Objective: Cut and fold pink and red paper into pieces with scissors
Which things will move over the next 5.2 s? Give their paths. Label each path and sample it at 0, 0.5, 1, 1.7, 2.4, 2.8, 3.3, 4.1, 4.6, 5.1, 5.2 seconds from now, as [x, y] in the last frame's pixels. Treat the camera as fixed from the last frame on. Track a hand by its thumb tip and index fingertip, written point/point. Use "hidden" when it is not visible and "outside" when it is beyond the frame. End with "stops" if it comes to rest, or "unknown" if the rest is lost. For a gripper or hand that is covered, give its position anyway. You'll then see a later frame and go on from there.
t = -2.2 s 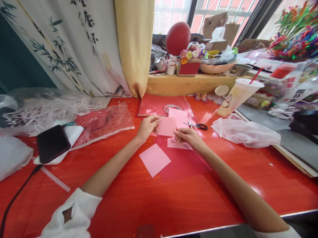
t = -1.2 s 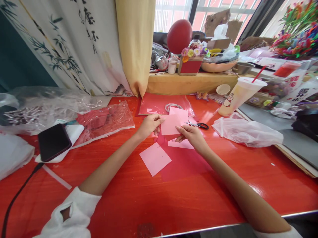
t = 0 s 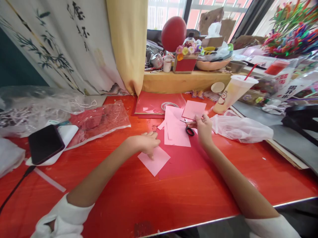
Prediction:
small pink paper square: [194, 110] [195, 110] [191, 113] [188, 114] [188, 114] [187, 114] [187, 114] [186, 114] [185, 114] [188, 113] [191, 112]
pink paper square: [155, 161] [137, 140] stops
red paper sheet with notched corner: hidden [163, 149] [163, 149] [163, 149] [163, 149] [163, 149] [163, 149] [162, 149] [139, 142] [160, 160] [162, 166]
thin pink paper strip: [161, 125] [161, 125] [162, 125] hidden hidden [139, 123] stops
left hand: [153, 158]/[155, 151] [165, 124]/[160, 115] [161, 125]/[162, 124] [165, 128]/[168, 122] [143, 122]/[144, 124] [165, 137]/[163, 127] [158, 123]/[157, 124] [162, 129]/[161, 128] [148, 125]/[148, 126] [173, 137]/[175, 138] [173, 138]/[174, 134]
right hand: [196, 115]/[197, 118] [198, 116]/[197, 119] [193, 118]/[193, 115] [192, 118]/[191, 116] [192, 119]/[191, 117] [191, 119]/[190, 116] [191, 119]/[190, 116] [191, 119]/[190, 116] [190, 119]/[189, 116] [193, 118]/[192, 115] [195, 118]/[194, 116]

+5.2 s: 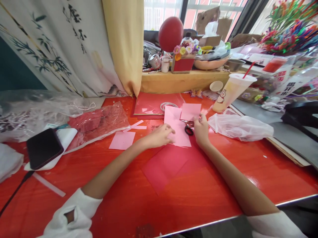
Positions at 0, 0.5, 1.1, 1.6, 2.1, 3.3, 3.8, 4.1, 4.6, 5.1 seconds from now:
small pink paper square: [190, 112] [179, 116] [194, 114] [185, 116] [187, 116] [196, 105] [195, 110] [187, 112] [161, 133] [153, 137]
rectangular pink paper sheet: [176, 127] [172, 133] [136, 125] stops
red paper sheet with notched corner: [164, 167] [164, 167] [164, 167] [169, 164] [163, 171] [155, 100] [160, 101] stops
small red paper square: hidden hidden hidden hidden hidden [176, 125] [172, 124] [152, 98] [150, 102] [150, 102]
left hand: [173, 138]/[174, 135] [166, 127]/[171, 123] [159, 151]/[150, 146] [166, 169]/[163, 155] [167, 164]/[162, 159] [160, 107]/[158, 103] [172, 116]/[170, 115] [157, 101]/[149, 95] [155, 130]/[153, 123] [145, 135]/[148, 135]
right hand: [194, 117]/[193, 115] [183, 122]/[182, 119] [198, 120]/[197, 117] [190, 121]/[188, 119] [192, 118]/[191, 117] [202, 110]/[200, 110] [199, 114]/[197, 113] [192, 115]/[191, 114] [169, 129]/[169, 132] [164, 132]/[163, 135]

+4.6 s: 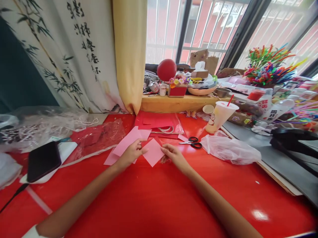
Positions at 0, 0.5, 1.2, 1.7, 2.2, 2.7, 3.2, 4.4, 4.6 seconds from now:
small pink paper square: [153, 152] [146, 156] [142, 161] [146, 159] [154, 149] [153, 149] [173, 121] [178, 122] [178, 122]
small red paper square: [149, 120] [149, 120] [149, 120] [149, 120] [149, 120] [141, 120] [146, 121] [141, 117] [141, 106]
left hand: [148, 149]/[148, 141] [139, 153]/[142, 153] [139, 152]/[139, 153] [141, 153]/[143, 152] [139, 129]/[141, 123] [147, 126]/[146, 124] [139, 117]/[141, 118] [143, 113]/[145, 110] [144, 102]/[144, 99]
right hand: [161, 148]/[161, 152] [157, 151]/[157, 154] [151, 160]/[148, 148] [149, 159]/[149, 159] [156, 151]/[156, 151] [156, 149]/[156, 149] [174, 125]/[174, 125] [156, 114]/[154, 114] [157, 105]/[156, 105]

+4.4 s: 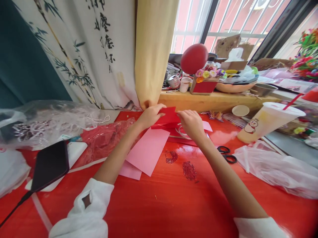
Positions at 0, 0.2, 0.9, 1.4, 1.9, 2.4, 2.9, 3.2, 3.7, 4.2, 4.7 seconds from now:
large red paper sheet: [167, 118] [175, 113] outside outside [207, 237] outside outside outside outside outside outside
small red paper square: [160, 117] [164, 105] [157, 177] [177, 204] [181, 206] [178, 203] [179, 213] [175, 196] [171, 193] [170, 191] [169, 191]
left hand: [164, 113]/[167, 109] [171, 100]/[169, 96] [161, 165]/[159, 167] [170, 190]/[171, 179] [171, 229]/[182, 201] [170, 212]/[168, 178] [171, 198]/[171, 193] [166, 186]/[166, 175] [167, 183]/[164, 189] [168, 188]/[169, 185] [166, 184]/[167, 184]
right hand: [180, 116]/[177, 115] [189, 105]/[185, 105] [201, 192]/[201, 199] [195, 199]/[196, 173] [191, 196]/[188, 169] [185, 205]/[188, 183] [188, 207]/[190, 194] [186, 186]/[192, 193] [185, 186]/[185, 193] [183, 183]/[182, 189] [183, 184]/[182, 190]

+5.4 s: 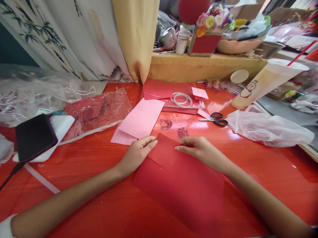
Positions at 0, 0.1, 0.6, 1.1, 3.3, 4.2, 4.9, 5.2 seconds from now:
large red paper sheet: [181, 183] [182, 183] [185, 182] [184, 182] [181, 165] [180, 172] [179, 180] [180, 182]
small red paper square: [162, 150] [162, 150] [164, 149] [163, 149] [160, 143] [161, 145] [163, 147] [163, 149]
black-handled scissors: [214, 119] [214, 119] [214, 119] [214, 119] [225, 114] [207, 120] [206, 118] [199, 125]
left hand: [158, 141]/[161, 143] [158, 142]/[162, 143] [160, 143]/[161, 147] [158, 142]/[161, 147] [151, 136]/[156, 135] [154, 138]/[157, 142] [155, 139]/[157, 145] [156, 140]/[157, 146]
right hand: [177, 147]/[179, 152] [177, 146]/[180, 152] [178, 143]/[178, 150] [179, 143]/[177, 148] [224, 123]/[221, 115] [207, 125]/[206, 121] [207, 122]/[202, 119] [202, 129]/[200, 123]

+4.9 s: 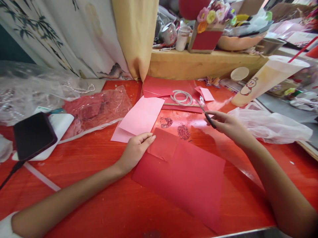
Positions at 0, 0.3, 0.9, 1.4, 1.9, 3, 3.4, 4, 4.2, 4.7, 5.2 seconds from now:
large red paper sheet: [180, 177] [181, 179] [181, 184] [171, 176] [174, 143] [165, 134] [171, 148] [177, 143] [183, 145] [176, 160] [174, 172]
small red paper square: [163, 145] [164, 146] [164, 148] [121, 114] [112, 134] stops
black-handled scissors: [207, 116] [199, 123] [203, 124] stops
left hand: [156, 137]/[158, 142] [156, 138]/[158, 143] [156, 139]/[156, 145] [117, 102]/[116, 94] [157, 146]/[158, 144] [150, 131]/[152, 124] [156, 141]/[159, 131] [151, 146]/[165, 129] [150, 153]/[167, 134] [167, 152]/[162, 127] [162, 145]/[163, 140]
right hand: [207, 119]/[202, 116] [202, 127]/[200, 121] [182, 155]/[192, 161] [180, 150]/[183, 157] [189, 130]/[183, 123] [201, 123]/[181, 124] [185, 138]/[178, 136] [212, 126]/[184, 126] [211, 129]/[185, 128] [181, 139]/[174, 137] [176, 146]/[169, 142]

